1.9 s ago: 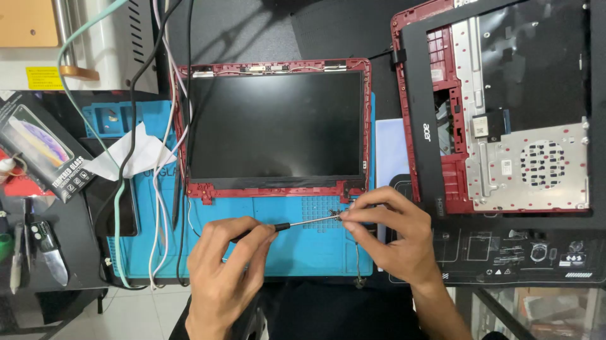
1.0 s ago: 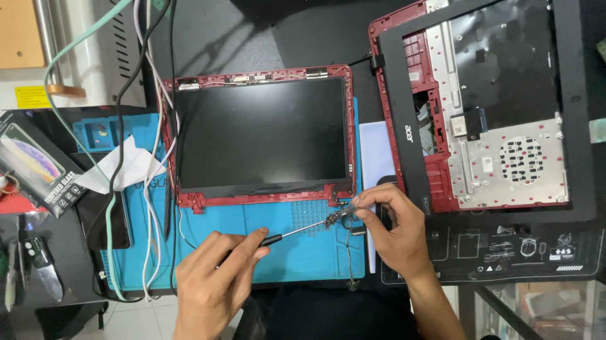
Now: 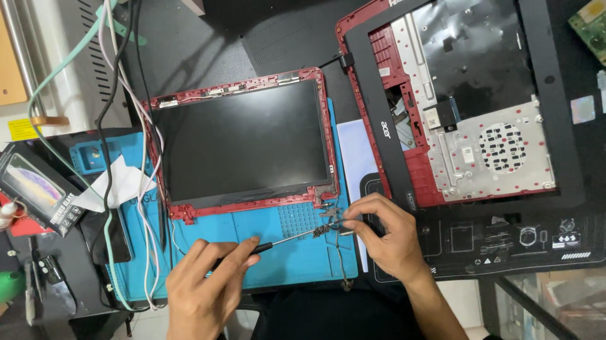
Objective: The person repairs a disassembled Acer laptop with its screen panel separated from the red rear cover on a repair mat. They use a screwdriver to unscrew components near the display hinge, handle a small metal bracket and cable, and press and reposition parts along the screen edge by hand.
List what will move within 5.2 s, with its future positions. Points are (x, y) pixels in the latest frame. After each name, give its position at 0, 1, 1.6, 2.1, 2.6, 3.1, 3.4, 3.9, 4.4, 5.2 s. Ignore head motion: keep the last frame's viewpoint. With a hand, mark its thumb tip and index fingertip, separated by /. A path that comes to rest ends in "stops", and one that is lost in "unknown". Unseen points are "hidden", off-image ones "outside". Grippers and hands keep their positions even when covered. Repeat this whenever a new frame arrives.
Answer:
black-handled screwdriver: (270, 246) (269, 247) (274, 243) (290, 219) (316, 220) (325, 215) (332, 213) (335, 212) (338, 206) (305, 212)
left hand: (254, 259)/(252, 237) (253, 261)/(251, 238) (255, 258)/(259, 236) (267, 245)/(279, 217) (303, 272)/(308, 239) (305, 250)/(298, 235) (319, 255)/(314, 239) (336, 264)/(334, 238) (327, 252)/(321, 232) (277, 248)/(287, 219)
right hand: (346, 222)/(352, 216) (347, 224)/(355, 217) (345, 225)/(351, 218) (338, 216)/(337, 196) (338, 218)/(336, 197) (339, 216)/(338, 196) (339, 217)/(337, 196) (341, 222)/(339, 198) (342, 226)/(335, 206) (337, 217)/(337, 200)

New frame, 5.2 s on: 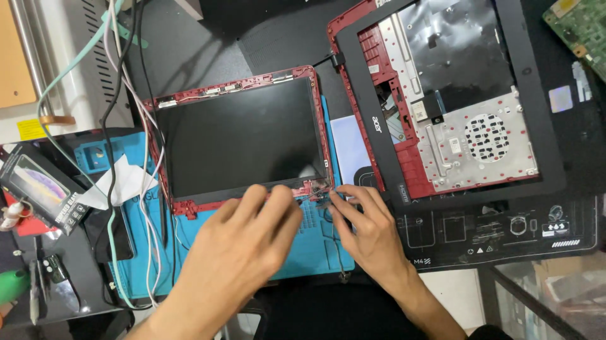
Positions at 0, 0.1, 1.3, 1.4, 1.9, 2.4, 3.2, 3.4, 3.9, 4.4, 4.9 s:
black-handled screwdriver: (298, 203) (286, 205) (243, 247) (242, 247) (236, 249) (240, 246) (269, 219) (293, 197) (347, 153) (367, 133) (347, 154)
black Acer screen bezel: (446, 98) (446, 98) (446, 98) (446, 98) (446, 98) (446, 98) (446, 98) (446, 98) (446, 98) (478, 82) (465, 92)
left hand: (272, 239)/(281, 210) (258, 238)/(269, 207) (230, 258)/(222, 247) (228, 257)/(220, 248) (220, 258)/(212, 249) (225, 257)/(216, 247) (253, 224)/(252, 215) (277, 204)/(275, 201) (330, 169)/(337, 161) (361, 150)/(366, 167) (338, 172)/(349, 183)
right hand: (332, 210)/(331, 193) (332, 210)/(330, 194) (297, 238)/(292, 222) (297, 238)/(292, 222) (301, 236)/(300, 225) (299, 236)/(296, 220) (327, 214)/(331, 193) (396, 192)/(407, 176) (558, 167)/outside (562, 177)/outside (440, 136)/(443, 112)

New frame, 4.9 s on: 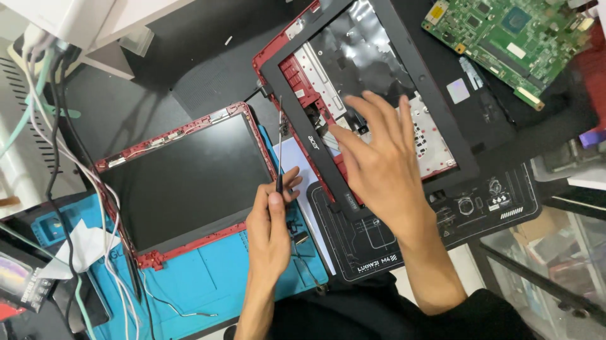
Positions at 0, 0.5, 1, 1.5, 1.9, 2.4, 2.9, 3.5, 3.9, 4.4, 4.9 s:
black-handled screwdriver: (279, 175) (242, 194) (246, 191) (227, 196) (179, 237) (164, 267) (124, 290) (132, 267) (120, 272) (133, 263) (147, 256)
small metal hinge bracket: hidden hidden hidden (269, 184) (213, 229) (200, 263) (166, 266) (150, 256) (148, 205) (134, 153) (143, 141)
black Acer screen bezel: (367, 102) (367, 102) (362, 116) (354, 115) stops
left hand: (274, 191)/(290, 199) (238, 212)/(258, 210) (242, 210)/(263, 205) (229, 210)/(243, 210) (198, 242)/(202, 237) (185, 269)/(186, 279) (138, 289)/(122, 295) (137, 272)/(129, 274) (123, 276)/(118, 280) (133, 271)/(131, 270) (147, 265)/(147, 258)
right hand: (346, 142)/(339, 123) (328, 137)/(323, 129) (315, 138)/(317, 133) (294, 176)/(298, 175) (224, 219)/(222, 214) (203, 266)/(203, 258) (174, 268)/(173, 257) (161, 262)/(158, 257) (159, 210)/(158, 203) (143, 148)/(144, 144) (154, 139)/(154, 135)

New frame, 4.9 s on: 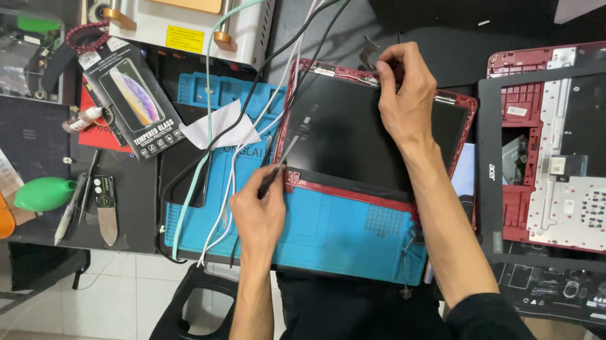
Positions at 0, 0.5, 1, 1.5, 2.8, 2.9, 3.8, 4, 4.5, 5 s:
black-handled screwdriver: (280, 163) (271, 168) (267, 173) (271, 179) (294, 170) (285, 168) (273, 189) stops
small metal hinge bracket: (370, 57) (388, 63) (327, 156) (296, 188) (300, 189) (299, 188) (296, 187) stops
left hand: (279, 172)/(276, 165) (272, 179)/(273, 171) (277, 178)/(282, 176) (287, 191)/(283, 193) (294, 179)/(292, 187) (292, 178)/(281, 189) (282, 203)/(276, 201) (276, 200)/(271, 201) stops
right hand: (383, 63)/(389, 60) (399, 67)/(405, 67) (337, 175)/(338, 162) (301, 206)/(301, 197) (299, 211)/(304, 174) (299, 210)/(304, 173) (294, 204)/(304, 173) (291, 208)/(304, 177) stops

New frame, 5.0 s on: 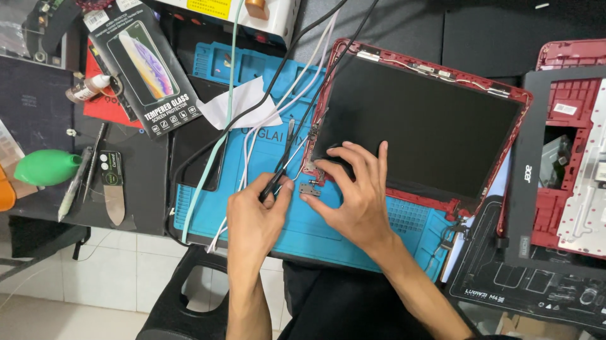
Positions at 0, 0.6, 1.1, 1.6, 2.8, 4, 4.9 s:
black-handled screwdriver: (283, 169) (290, 169) (290, 167) (288, 167) (291, 168) (294, 148) (295, 151)
left hand: (288, 183)/(285, 184) (297, 184)/(289, 178) (293, 180)/(287, 178) (293, 179)/(286, 178) (297, 180)/(289, 178) (305, 161)/(291, 170) (302, 162)/(289, 176)

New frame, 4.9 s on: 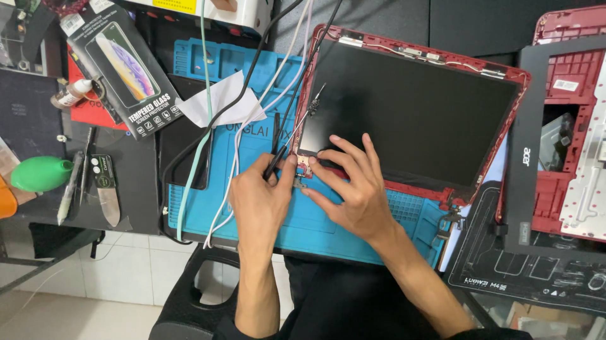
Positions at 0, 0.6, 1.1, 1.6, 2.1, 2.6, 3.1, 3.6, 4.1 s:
black-handled screwdriver: (285, 146) (285, 147) (297, 167) (281, 173) (293, 177) (280, 178) (279, 170) (286, 154) (273, 161)
small metal hinge bracket: (303, 171) (302, 172) (303, 172) (295, 180) (310, 190) (312, 191) (314, 186) stops
left hand: (293, 157)/(281, 173) (290, 157)/(281, 172) (296, 179)/(289, 167) (287, 186)/(298, 188) (302, 190)/(316, 189) (303, 191)/(302, 185) (300, 182)/(300, 180) (301, 167)/(298, 171) (288, 172)/(277, 168)
right hand: (307, 192)/(311, 164) (307, 191)/(313, 158) (311, 185)/(314, 168) (313, 187)/(315, 164) (322, 187)/(321, 180) (322, 196)/(320, 188) (320, 183)/(316, 169) (315, 209)/(310, 175) (314, 206)/(318, 170)

